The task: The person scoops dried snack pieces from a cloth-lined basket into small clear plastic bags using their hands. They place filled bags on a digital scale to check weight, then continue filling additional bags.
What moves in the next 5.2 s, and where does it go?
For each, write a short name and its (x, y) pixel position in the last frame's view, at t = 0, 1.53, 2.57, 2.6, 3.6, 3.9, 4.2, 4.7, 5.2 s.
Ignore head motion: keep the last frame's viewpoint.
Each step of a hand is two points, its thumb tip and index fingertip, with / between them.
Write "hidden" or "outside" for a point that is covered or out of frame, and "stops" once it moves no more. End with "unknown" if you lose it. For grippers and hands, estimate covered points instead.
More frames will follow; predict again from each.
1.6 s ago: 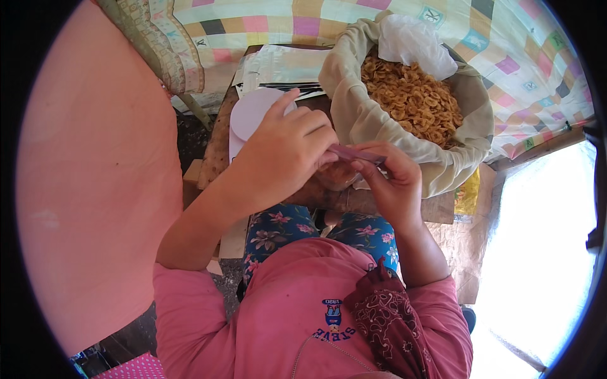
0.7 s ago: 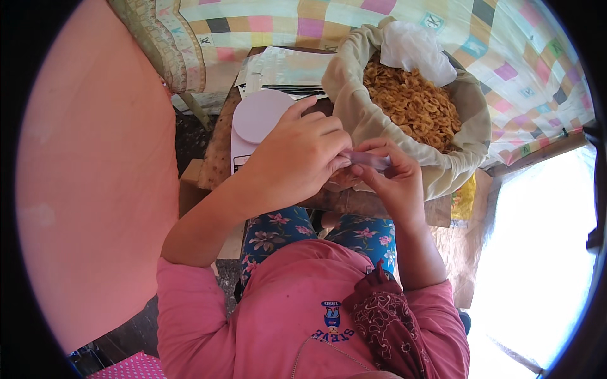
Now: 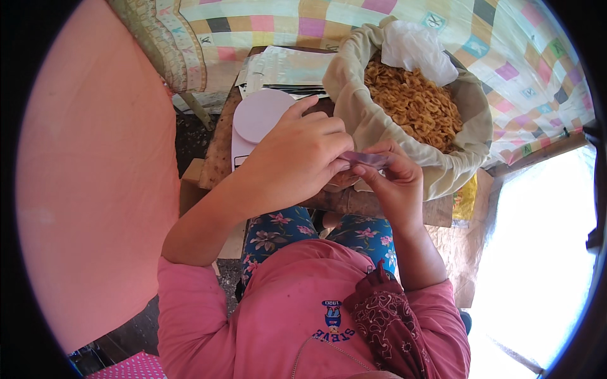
filled zip pouch of banana chips: (349, 169) (343, 179) (276, 213) (271, 210) (203, 217) (217, 213) (215, 212) hidden hidden
left hand: (341, 165)/(339, 156) (326, 177)/(323, 171) (256, 222)/(238, 212) (250, 225)/(232, 214) (196, 219)/(192, 219) (215, 225)/(210, 222) (195, 191)/(195, 195) (259, 84)/(281, 66) (262, 85)/(269, 81)
right hand: (353, 171)/(354, 162) (350, 185)/(347, 173) (309, 205)/(308, 197) (304, 204)/(303, 197) (308, 148)/(298, 142) (304, 154)/(295, 145) (309, 156)/(297, 140) (324, 171)/(312, 145) (344, 190)/(329, 167)

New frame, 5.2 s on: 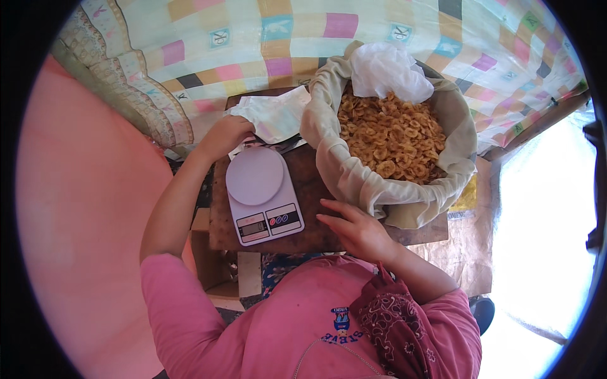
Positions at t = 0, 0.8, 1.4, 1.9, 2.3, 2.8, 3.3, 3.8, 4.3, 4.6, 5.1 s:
clear and silver foil zip pouch: (275, 114) (251, 80) (297, 108) (324, 60) (347, 50) (335, 65) (368, 79) (363, 98) (370, 94) (356, 97) (359, 91)
left hand: (245, 137)/(251, 132) (255, 95)/(262, 90) (293, 107)/(288, 103) (364, 56)/(360, 62) (392, 67)/(383, 77) (397, 82)/(382, 86) (306, 75)/(277, 60) (329, 102)/(328, 104) (355, 133)/(353, 121) (351, 146)/(354, 129) (338, 130)/(340, 118)
right hand: (339, 232)/(321, 216) (253, 133)/(270, 76) (309, 122)/(296, 96) (368, 59)/(363, 56) (408, 55)/(422, 52) (400, 102)/(398, 74) (416, 90)/(415, 80) (389, 108)/(400, 75) (359, 120)/(366, 100) (354, 130)/(351, 108) (355, 132)/(359, 103)

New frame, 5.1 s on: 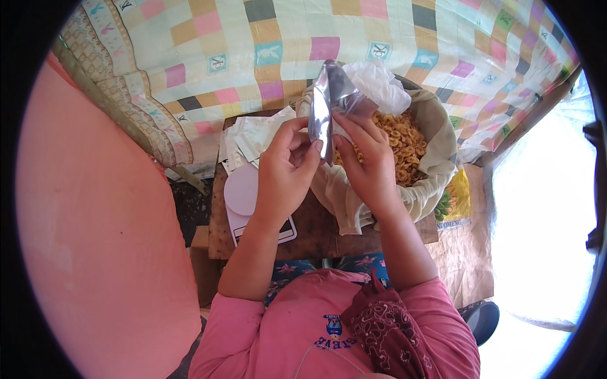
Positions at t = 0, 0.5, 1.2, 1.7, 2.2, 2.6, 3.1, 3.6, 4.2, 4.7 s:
clear and silver foil zip pouch: (334, 104) (324, 119) (322, 114) (321, 110) (324, 106) (319, 117) (323, 123) (329, 99) (319, 111) (312, 149)
left hand: (319, 139)/(320, 130) (335, 157)/(332, 148) (338, 159)/(331, 148) (313, 150)/(308, 140) (271, 128)/(272, 120) (270, 127)/(271, 134) (270, 134)/(275, 140) (325, 125)/(314, 64) (324, 125)/(328, 76) (314, 176)/(320, 117)
right hand: (334, 141)/(336, 116) (339, 151)/(335, 143) (342, 152)/(331, 140) (334, 152)/(333, 129) (372, 115)/(392, 94) (366, 118)/(366, 112) (375, 121)/(374, 117) (356, 95)/(355, 93) (365, 164)/(363, 159) (374, 173)/(367, 171)

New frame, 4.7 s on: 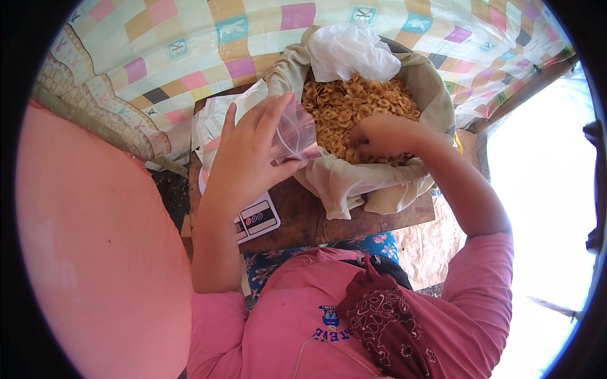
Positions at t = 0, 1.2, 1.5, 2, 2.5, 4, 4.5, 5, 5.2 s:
clear and silver foil zip pouch: (285, 133) (322, 74) (324, 97) (315, 86) (292, 87) (291, 98) (276, 100) (280, 100) (272, 102)
left hand: (291, 162)/(291, 95) (332, 92)/(327, 33) (331, 118)/(330, 60) (322, 106)/(314, 45) (300, 105)/(288, 47) (298, 117)/(283, 63) (286, 118)/(267, 66) (292, 118)/(272, 65) (283, 119)/(262, 67)
right hand: (361, 149)/(353, 146) (379, 110)/(378, 102) (379, 80)/(378, 79) (364, 93)/(352, 84) (369, 89)/(356, 89) (322, 72)/(317, 68) (342, 101)/(341, 97) (326, 93)/(323, 87) (339, 120)/(337, 117)

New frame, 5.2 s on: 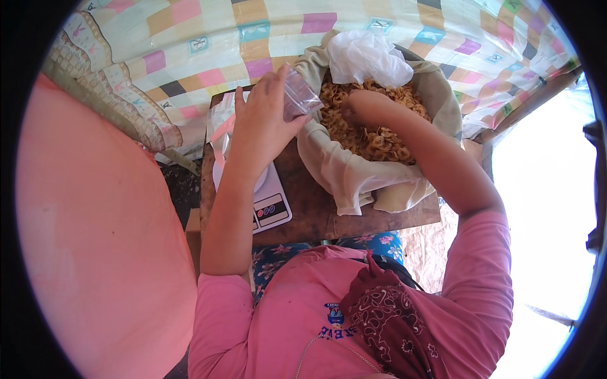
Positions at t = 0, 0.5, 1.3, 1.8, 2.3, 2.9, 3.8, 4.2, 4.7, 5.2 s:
clear and silver foil zip pouch: (292, 99) (311, 104) (297, 97) (283, 101) (315, 106) (341, 105) (324, 103) (316, 103) (309, 106) (311, 106)
left hand: (301, 116)/(285, 65) (318, 123)/(306, 70) (306, 115)/(289, 65) (294, 120)/(275, 67) (321, 128)/(312, 71) (340, 127)/(344, 72) (328, 121)/(324, 66) (321, 121)/(313, 67) (313, 124)/(306, 71) (313, 125)/(309, 72)
right hand: (352, 123)/(350, 119) (341, 79)/(338, 77) (334, 75)/(331, 73) (368, 142)/(358, 130) (398, 95)/(392, 93) (407, 96)/(396, 90) (363, 134)/(360, 131) (364, 137)/(356, 133) (402, 104)/(395, 102) (396, 95)/(392, 93)

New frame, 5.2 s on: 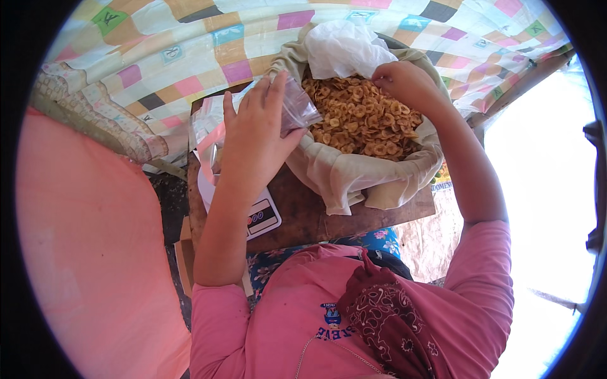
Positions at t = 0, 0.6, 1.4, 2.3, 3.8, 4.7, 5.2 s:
clear and silver foil zip pouch: (289, 108) (325, 101) (304, 92) (305, 97) hidden (310, 92) (306, 94)
left hand: (294, 127)/(284, 72) (327, 123)/(326, 65) (309, 110)/(299, 54) (308, 119)/(300, 62) unknown
right hand: (380, 87)/(376, 84) (376, 83)/(375, 79) (351, 96)/(349, 89) (345, 86)/(341, 83) (392, 101)/(391, 95) (371, 140)/(360, 130) (392, 93)/(386, 89)

